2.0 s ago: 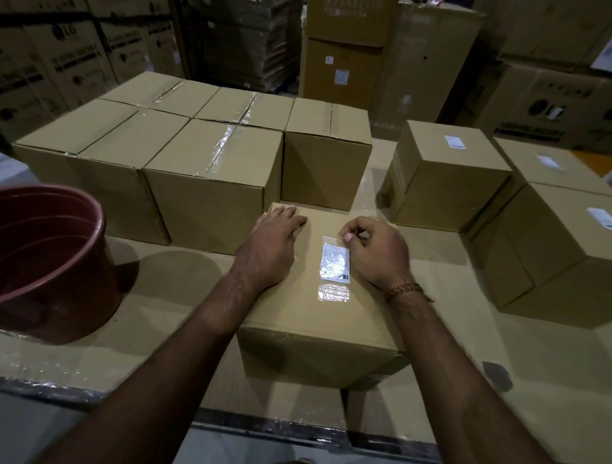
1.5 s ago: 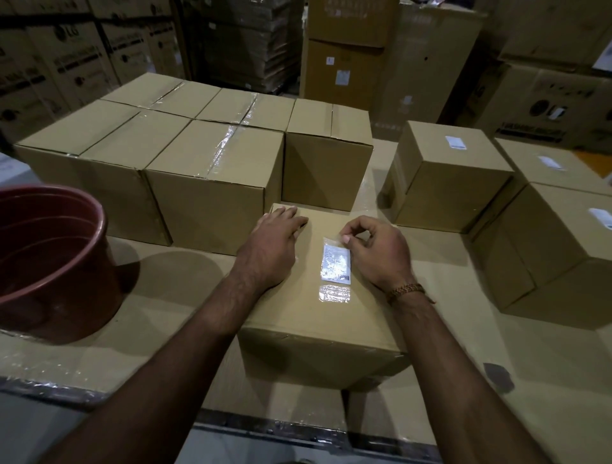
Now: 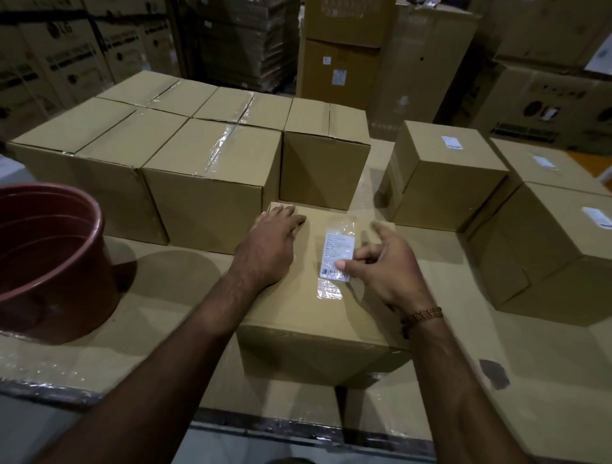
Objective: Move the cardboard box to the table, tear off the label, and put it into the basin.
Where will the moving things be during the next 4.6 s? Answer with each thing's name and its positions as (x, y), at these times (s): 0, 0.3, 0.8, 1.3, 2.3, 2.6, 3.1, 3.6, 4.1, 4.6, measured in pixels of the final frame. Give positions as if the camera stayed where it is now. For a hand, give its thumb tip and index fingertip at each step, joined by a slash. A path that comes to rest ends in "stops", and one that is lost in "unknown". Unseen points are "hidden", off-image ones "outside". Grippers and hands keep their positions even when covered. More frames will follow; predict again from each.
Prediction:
right hand: (337, 263)/(372, 220) (335, 277)/(341, 244) (341, 274)/(342, 252) (344, 276)/(345, 255) (340, 283)/(342, 263) (340, 284)/(343, 267) (344, 284)/(344, 268) (341, 275)/(338, 259) (336, 287)/(341, 261) (337, 289)/(342, 266)

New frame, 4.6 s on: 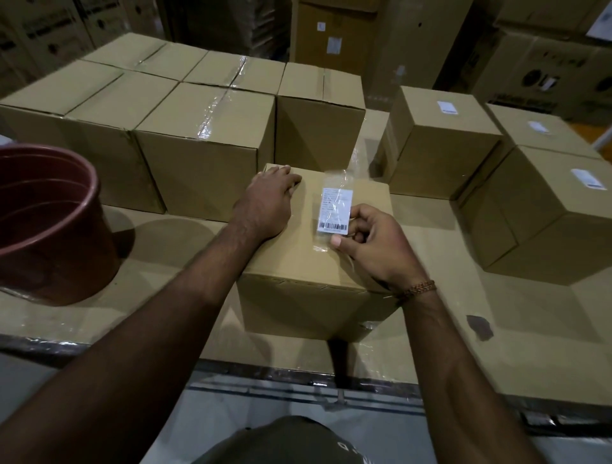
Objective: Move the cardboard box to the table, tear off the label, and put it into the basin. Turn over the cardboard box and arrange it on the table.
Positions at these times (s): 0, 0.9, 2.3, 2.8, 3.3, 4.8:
brown cardboard box: (318, 252) (317, 238) stops
white barcode label with tape: (335, 210) (330, 194) outside (5, 248) (45, 262) hidden
left hand: (289, 185)/(298, 176) (282, 180)/(283, 161) outside outside outside (186, 242)/(188, 205)
right hand: (331, 241)/(337, 220) (342, 199)/(331, 206) (3, 198)/(9, 196) (12, 243)/(18, 236) (53, 243)/(64, 235) (224, 245)/(225, 233)

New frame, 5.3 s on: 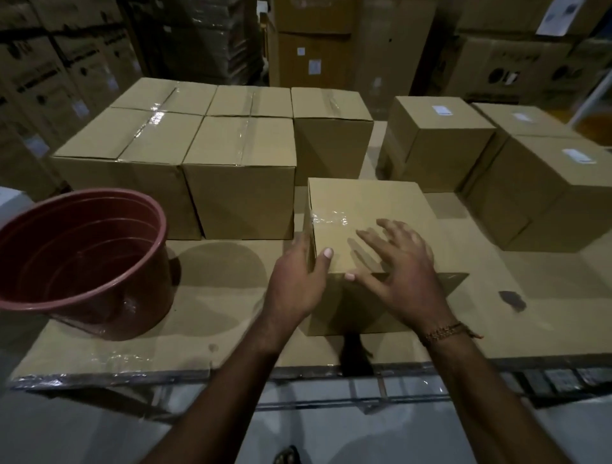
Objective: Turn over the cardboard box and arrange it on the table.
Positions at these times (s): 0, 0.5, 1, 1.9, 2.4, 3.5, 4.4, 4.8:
brown cardboard box: (375, 254) (376, 242) (376, 236) (382, 232) (378, 231) (343, 184) (339, 178) (340, 178)
left hand: (329, 248)/(318, 230) (354, 226)/(352, 213) (464, 223)/(442, 194) (394, 229)/(366, 205) (419, 254)/(382, 206) (317, 189)/(302, 148) (306, 164)/(303, 152) (304, 167)/(300, 157)
right hand: (347, 269)/(360, 227) (383, 264)/(384, 236) (453, 252)/(468, 196) (445, 268)/(452, 238) (445, 238)/(464, 202) (378, 179)/(390, 158) (375, 171)/(384, 150) (377, 173)/(383, 151)

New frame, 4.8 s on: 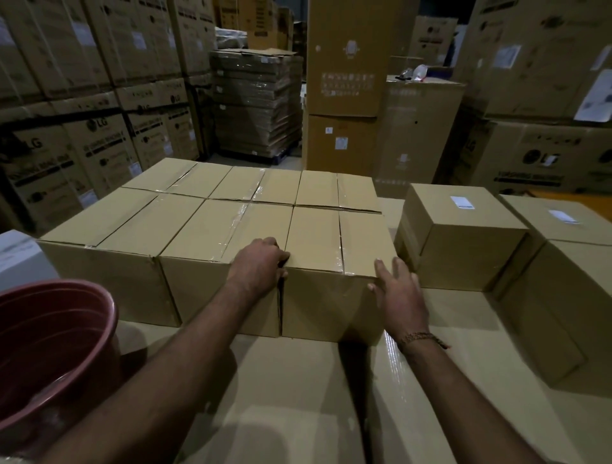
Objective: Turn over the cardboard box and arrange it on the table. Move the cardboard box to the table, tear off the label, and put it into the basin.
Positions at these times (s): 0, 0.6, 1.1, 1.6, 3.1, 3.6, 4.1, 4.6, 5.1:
brown cardboard box: (459, 235) (459, 235) (459, 235) (459, 235) (462, 244) (479, 278) (490, 342) (489, 415) (511, 423)
left hand: (286, 269)/(284, 257) (294, 275)/(287, 253) (336, 256)/(330, 229) (464, 254)/(455, 229) (446, 246)/(450, 220) (464, 288)/(464, 255) (469, 365)/(470, 320) outside/(467, 399) outside/(500, 416)
right hand: (373, 282)/(381, 256) (376, 290)/(383, 255) (387, 277)/(411, 251) (503, 269)/(505, 254) (489, 244)/(492, 228) (514, 288)/(519, 266) (546, 385)/(550, 348) outside/(560, 440) outside/(594, 456)

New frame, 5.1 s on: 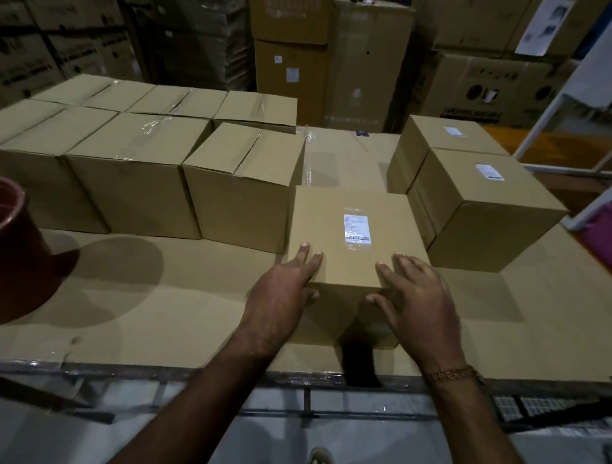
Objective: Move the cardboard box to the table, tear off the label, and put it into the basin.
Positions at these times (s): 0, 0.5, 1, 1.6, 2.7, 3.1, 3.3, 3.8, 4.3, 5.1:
brown cardboard box: (352, 265) (361, 260) stops
left hand: (315, 288)/(321, 242) (342, 282)/(335, 235) (266, 192)/(256, 168) (212, 178)/(207, 154) (190, 178)/(200, 160) (205, 167)/(211, 145) (255, 165)/(256, 146) (336, 212)/(339, 195) (322, 211)/(320, 194) (323, 209)/(321, 192)
right hand: (372, 298)/(381, 265) (377, 280)/(391, 260) (292, 196)/(305, 181) (279, 175)/(284, 175) (273, 170)/(281, 165) (272, 162)/(282, 149) (286, 166)/(298, 153) (405, 219)/(398, 204) (386, 210)/(379, 208) (379, 206)/(375, 209)

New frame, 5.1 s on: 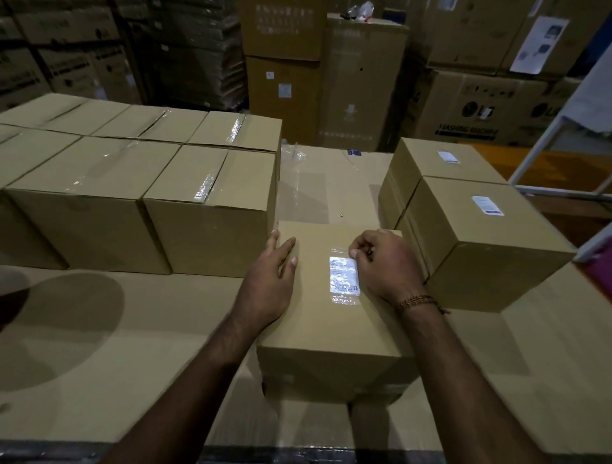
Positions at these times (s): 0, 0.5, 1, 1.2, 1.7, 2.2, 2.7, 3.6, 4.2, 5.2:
brown cardboard box: (339, 311) (338, 311) (337, 311) (337, 311) (336, 309) (336, 310) (337, 309) (338, 309) (339, 311) (323, 315)
white barcode label with tape: (344, 276) (345, 276) (344, 276) (346, 276) (343, 274) (344, 275) (347, 272) (349, 273) (351, 272) (283, 259)
left hand: (294, 258)/(293, 235) (294, 258)/(294, 235) (295, 259)/(293, 236) (295, 259)/(293, 236) (294, 259)/(292, 235) (294, 258)/(293, 235) (294, 260)/(294, 237) (295, 258)/(293, 236) (294, 258)/(293, 235) (216, 267)/(224, 254)
right hand: (360, 252)/(356, 255) (364, 250)/(361, 254) (357, 253)/(355, 242) (351, 255)/(351, 247) (352, 264)/(353, 228) (346, 287)/(350, 259) (347, 289)/(345, 269) (348, 284)/(343, 274) (352, 284)/(344, 276) (296, 270)/(285, 276)

